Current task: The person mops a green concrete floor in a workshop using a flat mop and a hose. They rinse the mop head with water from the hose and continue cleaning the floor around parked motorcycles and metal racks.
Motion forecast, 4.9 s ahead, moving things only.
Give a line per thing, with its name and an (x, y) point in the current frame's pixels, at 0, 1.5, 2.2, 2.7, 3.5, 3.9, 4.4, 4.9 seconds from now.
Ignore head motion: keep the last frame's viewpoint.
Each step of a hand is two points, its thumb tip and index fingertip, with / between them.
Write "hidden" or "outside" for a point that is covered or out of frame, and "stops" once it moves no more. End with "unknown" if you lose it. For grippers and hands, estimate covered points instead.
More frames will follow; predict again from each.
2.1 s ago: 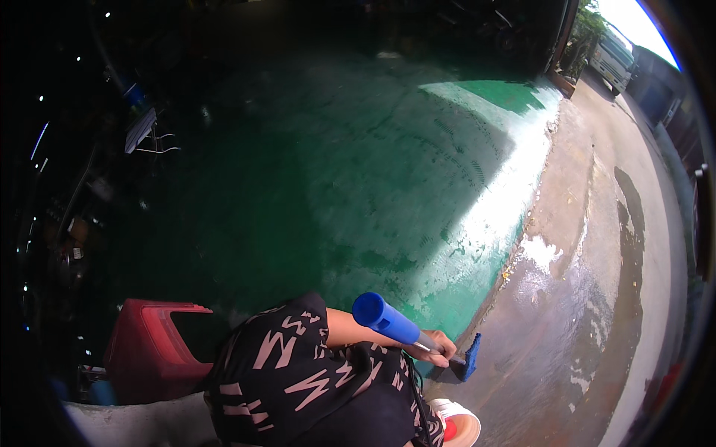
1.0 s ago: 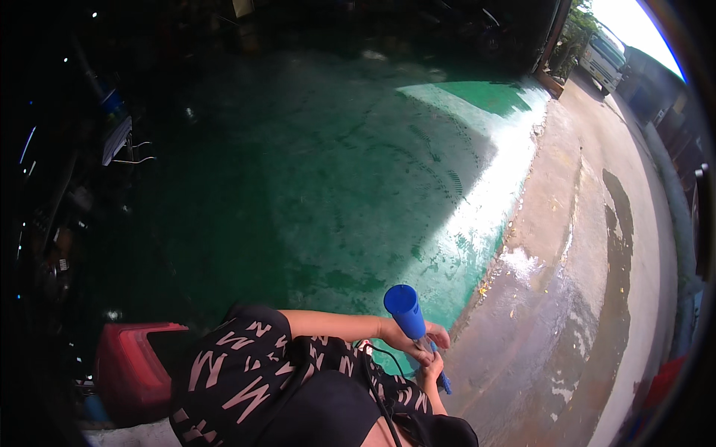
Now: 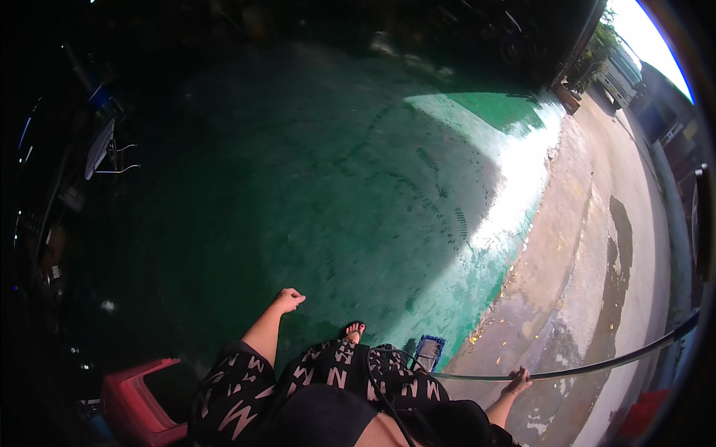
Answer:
flat mop with metal pole and blue grip: (530, 377) (569, 164) (544, 102) (528, 59) (490, 25) (483, 25) (478, 37) (484, 33)
left hand: (304, 298)/(298, 299) (446, 98)/(442, 100) (443, 62)/(438, 63) (515, 3)/outside (477, 1)/outside (477, 8)/(475, 6) (475, 28)/(472, 28) (479, 33)/(478, 34)
right hand: (523, 367)/(521, 373) (564, 160)/(564, 162) (538, 100)/(539, 101) (520, 59)/(523, 61) (489, 41)/(487, 42) (483, 36)/(481, 37) (491, 39)/(490, 41) (493, 46)/(494, 50)

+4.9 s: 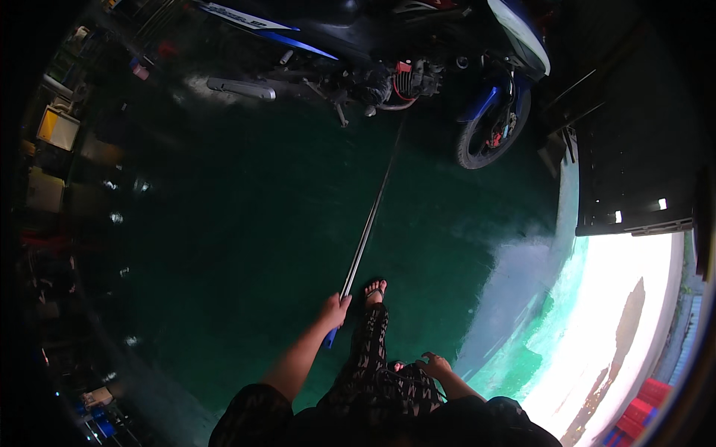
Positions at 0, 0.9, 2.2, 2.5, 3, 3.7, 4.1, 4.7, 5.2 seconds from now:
flat mop with metal pole and blue grip: (374, 210) (407, 156) (421, 136) (380, 179) (314, 241) (496, 218) (540, 163) (577, 191) (565, 232)
left hand: (350, 297)/(344, 305) (398, 214)/(392, 200) (386, 186)/(380, 179) (300, 278)/(293, 266) (135, 408)/(125, 384) (394, 358)/(386, 347) (572, 244)/(537, 237) (626, 184)/(598, 155) (610, 215)/(588, 186)
right hand: (415, 365)/(423, 357) (413, 322)/(426, 303) (418, 334)/(434, 322) (408, 333)/(425, 314) (294, 277)/(290, 251) (483, 213)/(480, 209) (516, 153)/(517, 146) (547, 199)/(550, 201) (531, 242)/(533, 244)

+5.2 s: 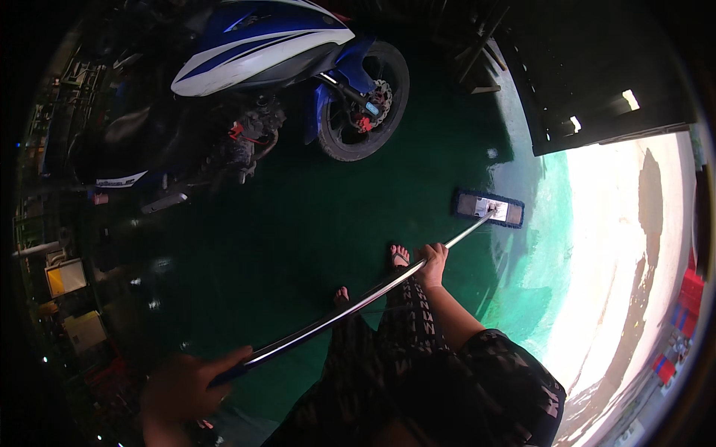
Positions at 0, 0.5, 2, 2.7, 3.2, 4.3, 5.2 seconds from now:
flat mop with metal pole and blue grip: (397, 280) (263, 333) (155, 286) (119, 295) (104, 295) (81, 223) (85, 163)
left hand: (234, 392)/(244, 354) outside (143, 377)/(142, 363) (103, 376)/(100, 364) (86, 354)/(82, 343) (54, 259)/(56, 252) (50, 183)/(53, 179)
right hand: (418, 252)/(423, 252) (284, 296)/(285, 290) (182, 259)/(183, 255) (143, 288)/(146, 284) (128, 284)/(129, 280) (103, 221)/(104, 219) (98, 170)/(98, 169)

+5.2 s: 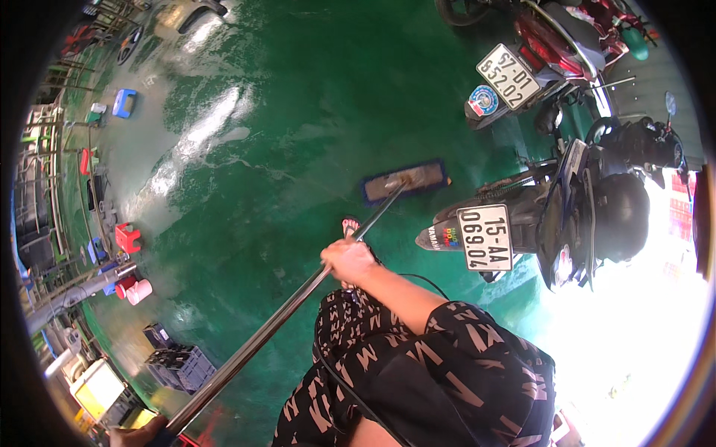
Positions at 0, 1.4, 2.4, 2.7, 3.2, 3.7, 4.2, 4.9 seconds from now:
flat mop with metal pole and blue grip: (322, 272) (307, 170) outside outside outside outside (498, 6) (479, 25)
left hand: outside/(160, 418) (123, 211)/(146, 177) outside outside outside outside (450, 18)/(459, 13) (411, 30)/(419, 22)
right hand: (334, 267)/(332, 263) (319, 181)/(325, 182) (422, 15)/(433, 10) (420, 20)/(438, 9) outside outside/(467, 6) (394, 84)/(417, 87) (389, 84)/(410, 83)

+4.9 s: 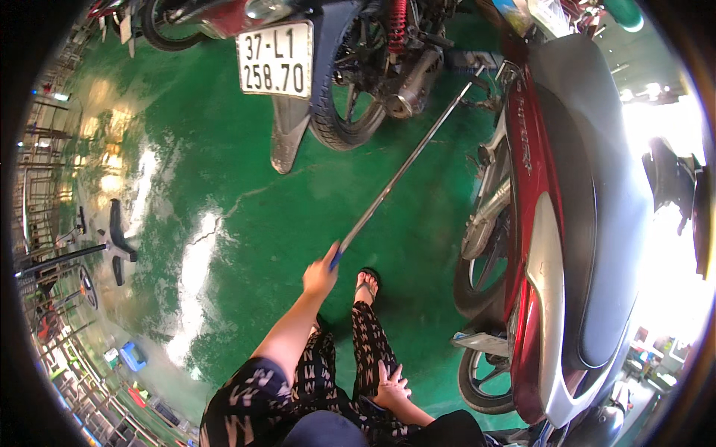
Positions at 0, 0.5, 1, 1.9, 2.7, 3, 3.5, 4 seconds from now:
flat mop with metal pole and blue grip: (412, 159) (403, 177) (433, 151) (250, 343) (59, 265) (77, 171) (122, 114) (243, 27)
left hand: (332, 266)/(334, 242) (321, 316)/(314, 314) (398, 248)/(393, 258) (197, 444)/(202, 444) unknown
right hand: (369, 399)/(383, 362) (361, 399)/(379, 365) (361, 398)/(380, 363) (267, 338)/(281, 292) (103, 256)/(105, 257) (136, 166)/(136, 162) (162, 120)/(165, 113) (232, 73)/(229, 47)

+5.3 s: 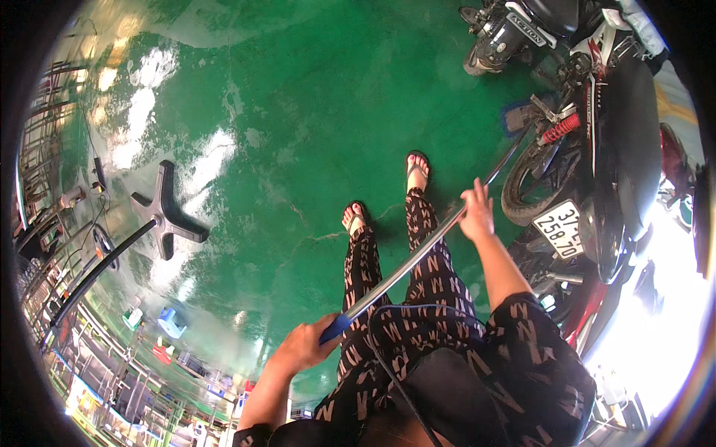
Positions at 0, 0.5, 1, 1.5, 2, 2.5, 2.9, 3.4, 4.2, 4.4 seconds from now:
flat mop with metal pole and blue grip: (447, 225) (349, 316) (203, 173) outside outside outside hidden outside outside outside
left hand: (336, 340)/(332, 315) (212, 445)/(202, 425) unknown
right hand: (457, 217)/(463, 198) (353, 281)/(365, 280) (235, 134)/(252, 125) (406, 22)/outside outside outside (461, 21)/(455, 27) (467, 55)/(465, 64) (491, 86)/(484, 91) (474, 86)/(473, 88)

